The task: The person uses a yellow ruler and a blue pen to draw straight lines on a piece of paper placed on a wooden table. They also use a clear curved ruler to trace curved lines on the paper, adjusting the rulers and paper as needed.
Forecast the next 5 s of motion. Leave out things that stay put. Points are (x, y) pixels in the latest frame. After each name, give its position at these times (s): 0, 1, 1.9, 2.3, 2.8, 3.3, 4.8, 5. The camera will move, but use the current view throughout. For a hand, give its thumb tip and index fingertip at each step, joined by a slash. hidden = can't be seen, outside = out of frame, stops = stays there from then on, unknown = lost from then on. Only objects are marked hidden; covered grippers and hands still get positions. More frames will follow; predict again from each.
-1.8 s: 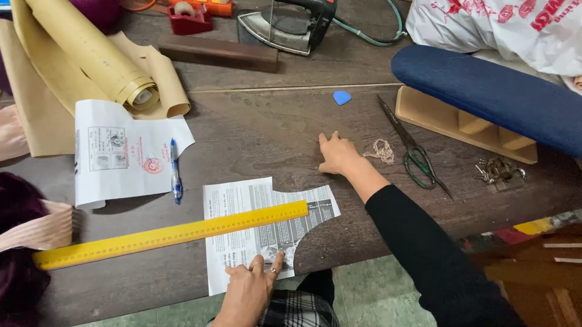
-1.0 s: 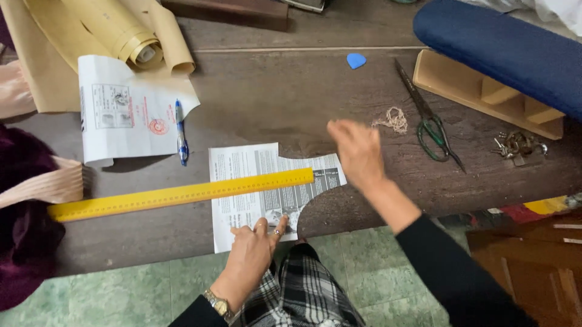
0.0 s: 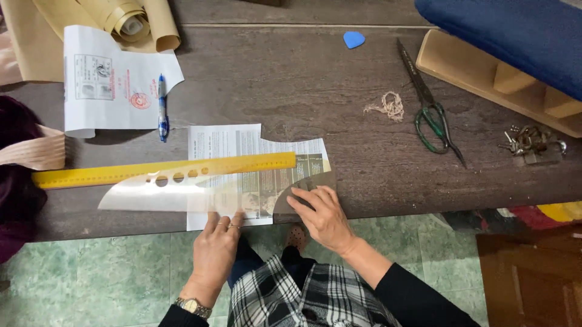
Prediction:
clear curved ruler: (227, 187) (228, 186) (227, 190) (226, 193) (224, 198) (223, 198) (223, 203) (223, 203)
left hand: (227, 229)/(238, 210) (240, 215)/(232, 224) (241, 222)/(235, 200) (241, 222)/(232, 201) (241, 222)/(235, 199) (241, 221)/(239, 199) (242, 228)/(240, 207) (243, 227)/(239, 207)
right hand: (300, 208)/(289, 198) (318, 174)/(313, 158) (322, 171)/(313, 163) (331, 169)/(315, 161) (324, 200)/(315, 157) (328, 217)/(315, 166) (329, 204)/(314, 155) (329, 203)/(315, 154)

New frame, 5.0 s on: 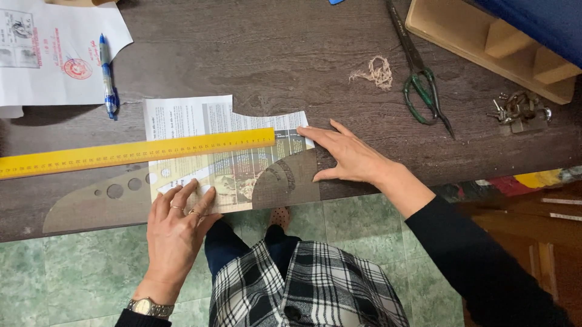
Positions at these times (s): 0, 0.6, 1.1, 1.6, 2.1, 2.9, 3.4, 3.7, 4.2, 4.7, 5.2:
right hand: (314, 183)/(297, 128) (314, 180)/(297, 129) (314, 179)/(297, 130) (314, 179)/(296, 130) (311, 179)/(297, 134) (302, 219)/(299, 185) (301, 210)/(298, 183) (300, 209)/(297, 182) (298, 204)/(296, 181) stops

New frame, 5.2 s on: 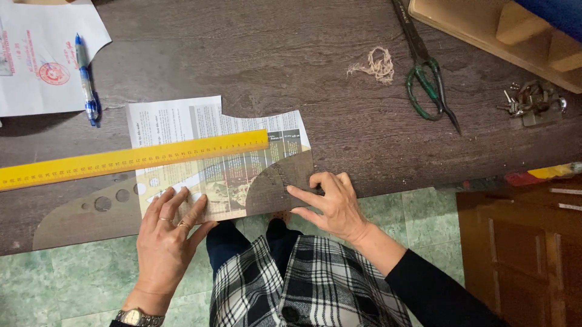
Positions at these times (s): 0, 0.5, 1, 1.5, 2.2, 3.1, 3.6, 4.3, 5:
clear curved ruler: (182, 200) (184, 198) (184, 198) (181, 199) (183, 198) (191, 192) stops
right hand: (293, 208)/(290, 187) (295, 210)/(290, 188) (315, 204)/(307, 196) (292, 213)/(290, 192) (289, 209)/(287, 191) (289, 204)/(289, 186) (290, 203)/(290, 186) (287, 206)/(287, 188) (289, 209)/(284, 194)

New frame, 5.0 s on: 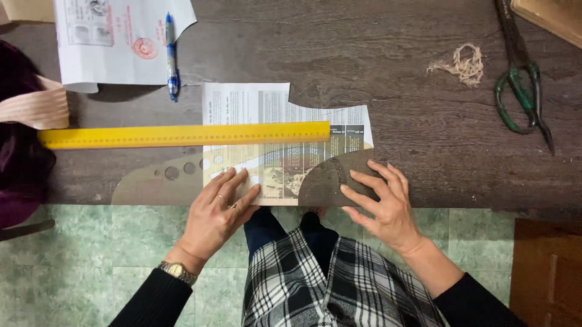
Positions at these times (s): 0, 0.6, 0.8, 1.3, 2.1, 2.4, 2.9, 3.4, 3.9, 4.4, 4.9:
clear curved ruler: (253, 175) (253, 175) (251, 175) (245, 177) (234, 179) (233, 177) (231, 176) (230, 179) stops
blue pen: (172, 56) (172, 56) (172, 56) (172, 56) (172, 56) (172, 56) (179, 55) (265, 93) (341, 233) (276, 239) (269, 244)
left hand: (258, 201)/(261, 188) (249, 201)/(256, 190) (247, 201)/(251, 193) (241, 203)/(245, 192) (240, 210)/(250, 190) (232, 211)/(246, 192) (233, 204)/(236, 201) (227, 207)/(242, 192) (231, 202)/(240, 195) stops
right hand: (344, 206)/(341, 190) (346, 208)/(341, 191) (344, 208)/(340, 191) (343, 207)/(337, 191) (340, 208)/(330, 185) (265, 148)/(261, 138) (177, 54)/(168, 31) (256, 70)/(246, 50) (326, 220)/(325, 202) (260, 225)/(259, 215) (255, 228)/(250, 219)

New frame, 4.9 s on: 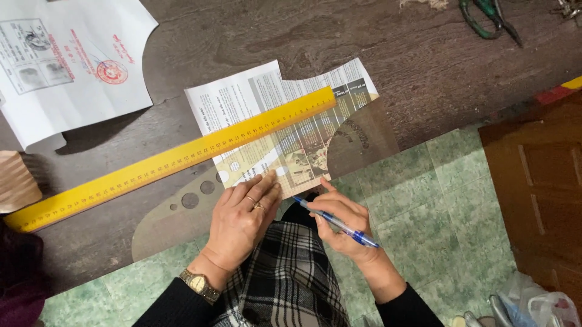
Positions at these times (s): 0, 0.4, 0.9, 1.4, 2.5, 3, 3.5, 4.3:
blue pen: (336, 222) (334, 224) (334, 226) (331, 229) (334, 228) (341, 225) (338, 166) (327, 154)
right hand: (316, 213)/(306, 206) (313, 217)/(305, 208) (314, 221)/(306, 211) (309, 216)/(301, 213) (311, 215)/(301, 205) (316, 213)/(305, 207) (310, 172)/(304, 167) (302, 167)/(296, 166)

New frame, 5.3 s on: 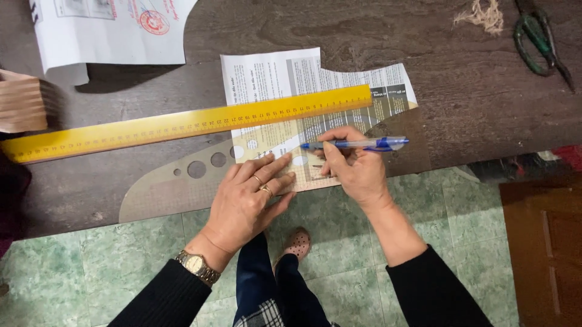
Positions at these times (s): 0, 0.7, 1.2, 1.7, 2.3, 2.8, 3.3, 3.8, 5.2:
blue pen: (355, 144) (349, 140) (360, 152) (359, 218) (356, 226) (355, 224) (356, 225) (356, 223) (346, 223)
right hand: (326, 146)/(319, 140) (321, 144)/(316, 139) (331, 146)/(327, 139) (335, 200)/(331, 194) (332, 207)/(326, 204) (333, 206)/(326, 201) (333, 207)/(326, 202) (332, 207)/(326, 202) (332, 211)/(323, 198)

